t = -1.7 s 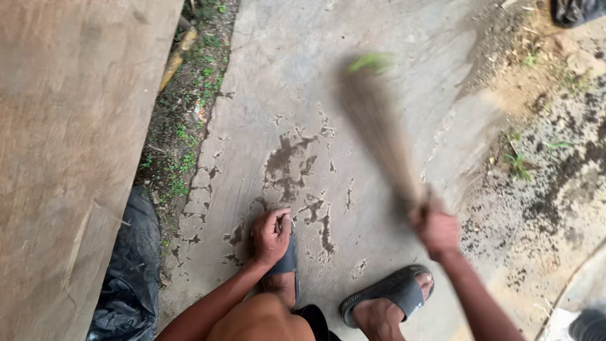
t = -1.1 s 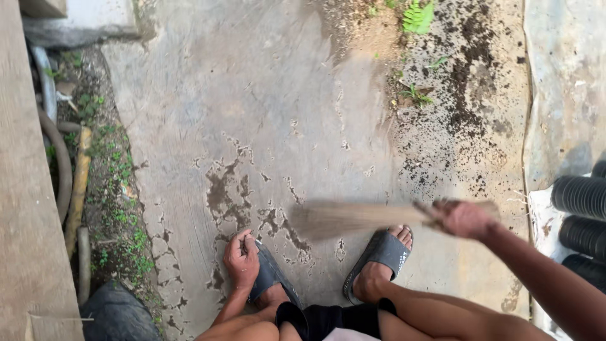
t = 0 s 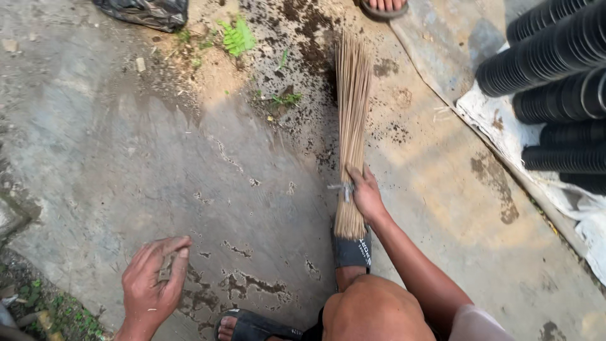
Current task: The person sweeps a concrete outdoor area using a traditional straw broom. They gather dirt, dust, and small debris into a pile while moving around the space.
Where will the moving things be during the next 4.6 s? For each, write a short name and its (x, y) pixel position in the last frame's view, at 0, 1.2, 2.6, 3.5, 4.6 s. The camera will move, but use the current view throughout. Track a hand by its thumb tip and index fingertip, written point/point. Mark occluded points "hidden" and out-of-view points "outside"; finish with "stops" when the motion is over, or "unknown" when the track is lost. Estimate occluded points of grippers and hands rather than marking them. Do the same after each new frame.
straw hand broom: (352, 137) (275, 128) (356, 60) (410, 115) (263, 108)
left hand: (182, 249)/(181, 240) (214, 269)/(213, 256) (198, 216)/(192, 201) (242, 123)/(251, 105) (165, 122)/(148, 98)
right hand: (351, 167)/(348, 161) (296, 180)/(298, 163) (368, 87)/(376, 61) (371, 140)/(387, 143) (232, 158)/(239, 163)

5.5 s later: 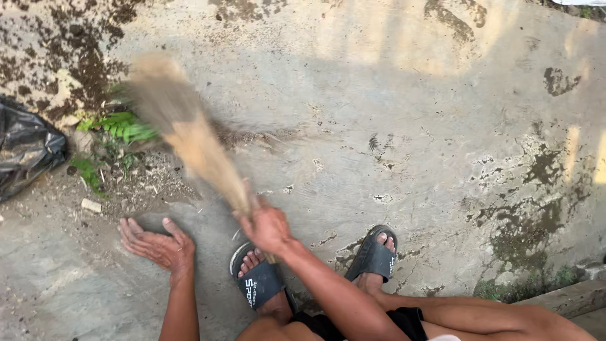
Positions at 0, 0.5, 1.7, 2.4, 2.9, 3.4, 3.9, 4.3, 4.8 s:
straw hand broom: (204, 153) (364, 178) (175, 139) (176, 171) (264, 196) (393, 188) (265, 184) (376, 92) (152, 138)
right hand: (243, 217)/(255, 187) (342, 209)/(346, 216) (219, 198)/(225, 163) (227, 240)/(233, 201) (281, 248)/(291, 215) (362, 226)/(375, 219) (288, 248)/(306, 218) (353, 110)/(368, 99) (205, 196)/(211, 160)

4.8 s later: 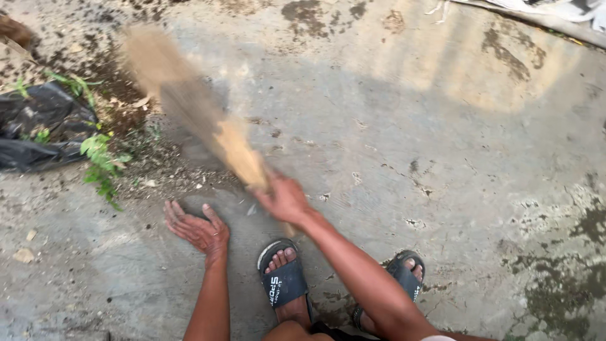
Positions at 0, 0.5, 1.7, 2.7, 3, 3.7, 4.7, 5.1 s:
straw hand broom: (213, 128) (257, 46) (408, 75) (172, 129) (165, 96) (308, 149) (87, 109) (231, 189)
left hand: (205, 202)/(172, 199) (218, 196)/(179, 194) (217, 199)/(182, 195) (213, 198)/(178, 194) (213, 201)/(180, 198) (157, 251)/(131, 259) (265, 292)/(247, 296) (266, 275)/(254, 295)
right hand: (249, 188)/(259, 156) (259, 84)/(268, 74) (390, 92)/(408, 85) (209, 171)/(220, 139) (231, 143)/(243, 96) (356, 107)/(318, 107) (161, 65)/(130, 51) (229, 136)/(220, 145)

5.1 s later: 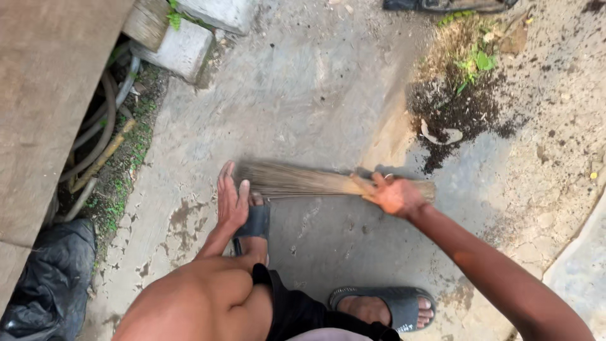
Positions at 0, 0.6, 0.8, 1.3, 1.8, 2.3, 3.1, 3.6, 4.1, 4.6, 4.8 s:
straw hand broom: (333, 184) (303, 127) (292, 123) (345, 108) (383, 182) (482, 176) (489, 185) stops
left hand: (244, 181)/(230, 163) (235, 154)/(212, 140) (238, 159)/(216, 143) (243, 130)/(223, 114) (267, 158)/(256, 140) (282, 164)/(279, 146) (375, 193)/(408, 188) (381, 244)/(407, 242) (378, 238)/(403, 236) (384, 236)/(406, 232) (390, 231)/(413, 226)
right hand: (377, 190)/(370, 175) (347, 161)/(348, 129) (347, 141)/(339, 118) (391, 123)/(396, 90) (437, 205)/(436, 172) (506, 225)/(529, 198) (403, 299)/(405, 307) (364, 313)/(357, 317) (357, 322)/(351, 325) (355, 318)/(349, 320) (357, 333)/(349, 334)

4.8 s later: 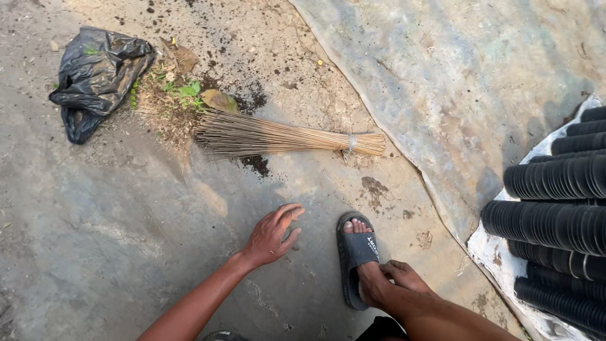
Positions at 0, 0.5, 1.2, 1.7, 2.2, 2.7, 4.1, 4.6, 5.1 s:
straw hand broom: (291, 139) (291, 139) (291, 139) (294, 151) (334, 130) (313, 130) (306, 136) (261, 111) (229, 145)
left hand: (298, 230)/(301, 210) (294, 223)/(296, 203) (287, 228)/(288, 207) (279, 218)/(279, 203) (264, 222)/(258, 196) (244, 233)/(238, 205) (229, 336)/(213, 313) outside outside/(245, 333)
right hand: (379, 291)/(379, 297) (396, 302)/(395, 307) (361, 208)/(362, 193) (331, 172)/(329, 150) (322, 152)/(335, 140) (297, 148)/(305, 142) (325, 130)/(298, 123) (294, 107)/(274, 91) (258, 143)/(241, 127)

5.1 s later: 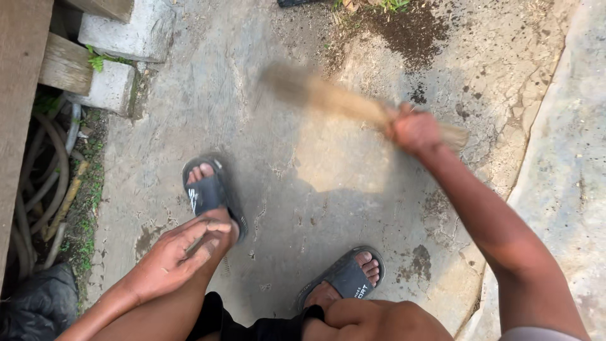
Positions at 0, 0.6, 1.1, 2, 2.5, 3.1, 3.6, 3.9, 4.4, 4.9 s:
straw hand broom: (365, 109) (407, 90) (390, 93) (356, 5) (375, 67) (392, 73) outside (481, 91) (362, 109) (373, 37)
black plastic bag: (301, 3) (301, 3) (301, 3) outside outside outside outside outside outside hidden
left hand: (213, 243)/(226, 227) (268, 176)/(277, 165) (273, 123)/(282, 114) (218, 70)/(221, 53) (279, 98)/(291, 92) (280, 135)/(292, 129) (290, 131)/(303, 124) (299, 130)/(305, 120) (290, 118)/(285, 115) (285, 74)/(283, 64)
right hand: (386, 130)/(390, 106) (427, 119)/(438, 89) (416, 121)/(426, 88) (381, 44)/(390, 5) (390, 87)/(398, 61) (420, 96)/(422, 64) (461, 62)/(489, 35) (433, 127)/(426, 127) (330, 97)/(326, 97) (333, 40)/(337, 46)

